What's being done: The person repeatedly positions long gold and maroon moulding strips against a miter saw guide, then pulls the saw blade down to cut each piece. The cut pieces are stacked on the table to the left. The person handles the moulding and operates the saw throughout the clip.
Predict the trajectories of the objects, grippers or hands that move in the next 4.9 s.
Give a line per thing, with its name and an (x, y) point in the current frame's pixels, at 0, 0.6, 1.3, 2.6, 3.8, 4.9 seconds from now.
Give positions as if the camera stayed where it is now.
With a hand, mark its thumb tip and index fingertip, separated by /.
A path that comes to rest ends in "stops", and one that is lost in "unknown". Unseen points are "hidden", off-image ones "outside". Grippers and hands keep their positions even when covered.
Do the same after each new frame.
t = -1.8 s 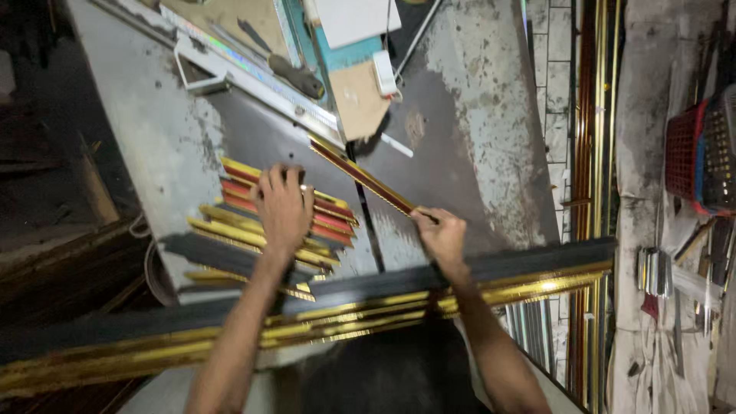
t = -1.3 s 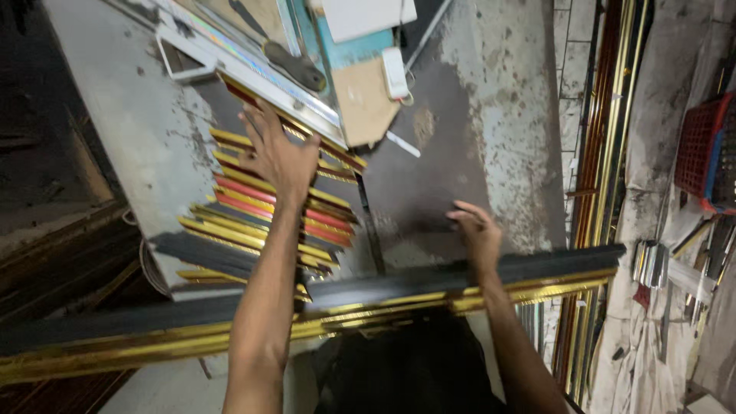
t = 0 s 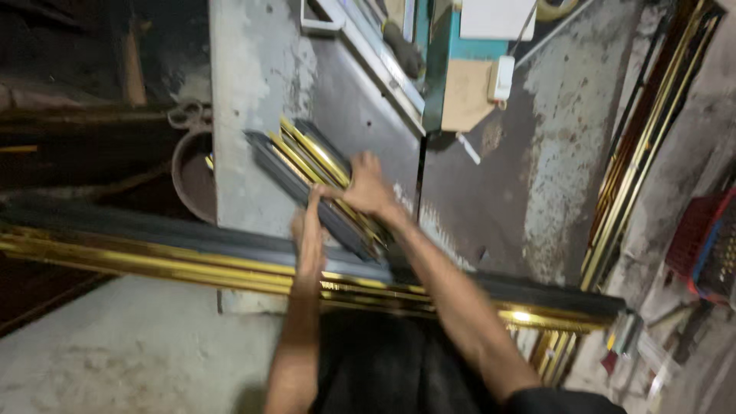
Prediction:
bunch of short cut moulding pieces: (316, 184) (320, 203) (298, 162) (345, 185) stops
gold and maroon moulding strip: hidden hidden hidden hidden (498, 278) (528, 317)
left hand: (311, 193)/(304, 196) (346, 205)/(329, 179) (294, 178)/(267, 194) (342, 300)/(331, 247) (365, 166)/(354, 137) (361, 166)/(355, 139)
right hand: (317, 193)/(349, 162) (327, 230)/(327, 164) (304, 189)/(329, 125) (467, 331)/(466, 282) (531, 330)/(529, 306) (530, 336)/(533, 317)

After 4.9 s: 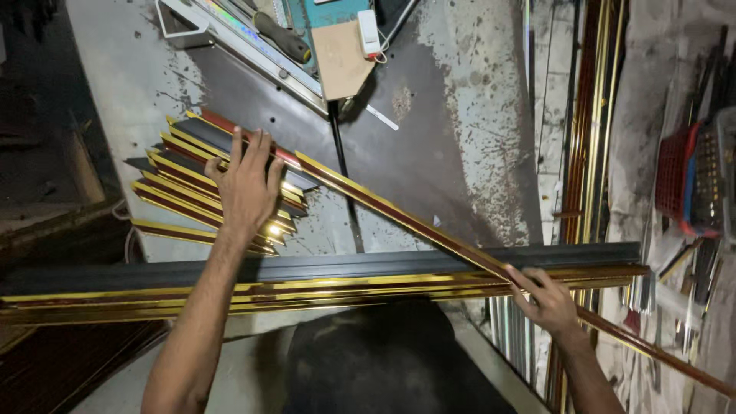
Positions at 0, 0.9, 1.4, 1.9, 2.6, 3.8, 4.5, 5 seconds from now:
gold and maroon moulding strip: (506, 274) (495, 237) (384, 194) (454, 215) (330, 143) (286, 131) hidden hidden
left hand: (279, 166)/(268, 141) (302, 165)/(290, 143) (312, 169)/(302, 139) (296, 159)/(283, 136) (303, 137)/(297, 116) (295, 153)/(286, 128) (204, 56)/(178, 31) (183, 41)/(160, 38)
right hand: (514, 292)/(510, 272) (522, 270)/(527, 249) (405, 221)/(402, 203) (498, 256)/(499, 236) (430, 213)/(434, 198) (473, 224)/(477, 219) (488, 265)/(491, 260) (494, 279)/(496, 273)

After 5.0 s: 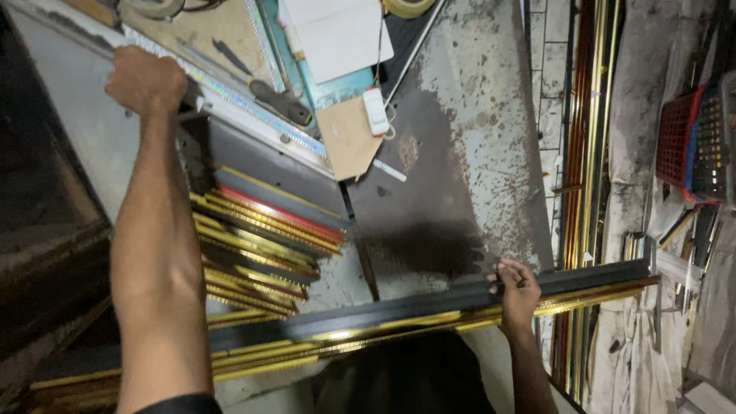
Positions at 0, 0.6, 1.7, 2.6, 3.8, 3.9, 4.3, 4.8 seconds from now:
bunch of short cut moulding pieces: (262, 247) (262, 247) (252, 202) (249, 210) (232, 227) stops
gold and maroon moulding strip: hidden hidden hidden hidden (458, 231) (453, 231) (445, 232) (497, 307)
left hand: (159, 56)/(135, 56) (146, 193)/(110, 177) (216, 246)/(193, 256) (216, 244)/(206, 247) (302, 185)/(286, 156) (306, 175)/(289, 142) (285, 169)/(278, 135) (298, 243)/(285, 220)
right hand: (503, 268)/(504, 262) (427, 165)/(433, 156) (370, 264)/(365, 228) (282, 202)/(279, 166) (475, 255)/(458, 230) (462, 250)/(447, 226) (514, 282)/(509, 262) (497, 317)/(496, 303)

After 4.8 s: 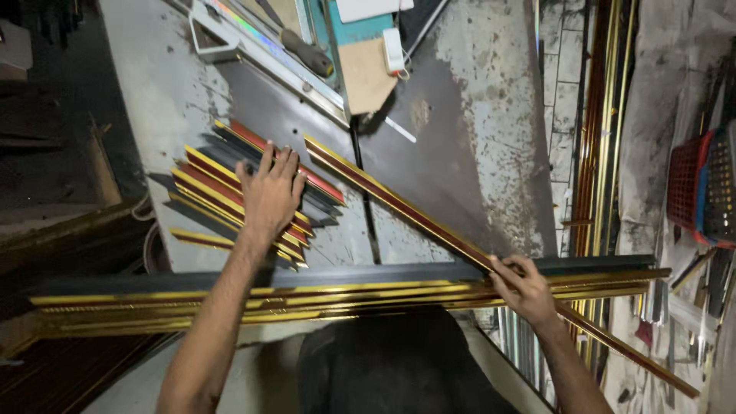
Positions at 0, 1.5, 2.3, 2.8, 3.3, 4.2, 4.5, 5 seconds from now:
bunch of short cut moulding pieces: (241, 195) (241, 195) (241, 195) (241, 195) (241, 195) (241, 195) (241, 195) (309, 387)
gold and maroon moulding strip: (495, 267) outside outside outside outside hidden hidden hidden
left hand: (302, 174)/(293, 152) outside/(376, 395) outside outside/(368, 402) outside outside/(352, 410) outside outside
right hand: (494, 278)/(493, 261) outside outside outside outside outside outside outside

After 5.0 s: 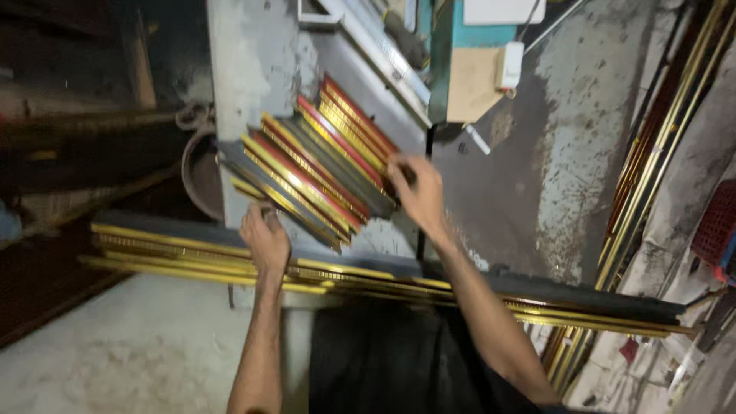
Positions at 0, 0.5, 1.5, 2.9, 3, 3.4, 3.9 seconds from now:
bunch of short cut moulding pieces: (311, 167) (321, 160) (336, 178) stops
gold and maroon moulding strip: hidden hidden hidden (524, 257) (529, 265) (527, 296) (495, 245)
left hand: (271, 213)/(267, 207) (302, 169)/(278, 184) (255, 247)/(251, 221) (352, 134)/(345, 110) (367, 135)/(365, 105) (365, 157)/(355, 136) (378, 144)/(380, 107)
right hand: (392, 167)/(394, 157) (319, 146)/(337, 108) (449, 169)/(458, 156) (596, 333)/(595, 313) (588, 345)/(593, 325) (540, 325)/(545, 305) (497, 268)/(497, 247)

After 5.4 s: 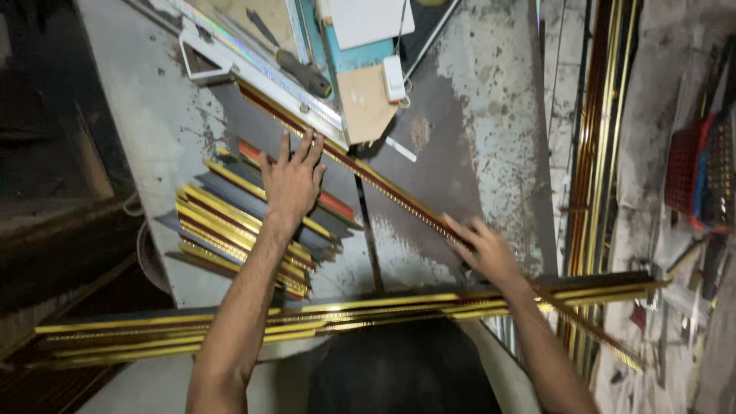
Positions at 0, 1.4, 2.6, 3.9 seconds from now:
gold and maroon moulding strip: (437, 223) (474, 201) (410, 172) hidden
left hand: (322, 166)/(318, 134) (306, 140)/(302, 113) (314, 153)/(296, 124) (291, 139)/(276, 113)
right hand: (452, 245)/(448, 218) (513, 241)/(521, 223) (455, 201)/(457, 197) (427, 225)/(426, 219)

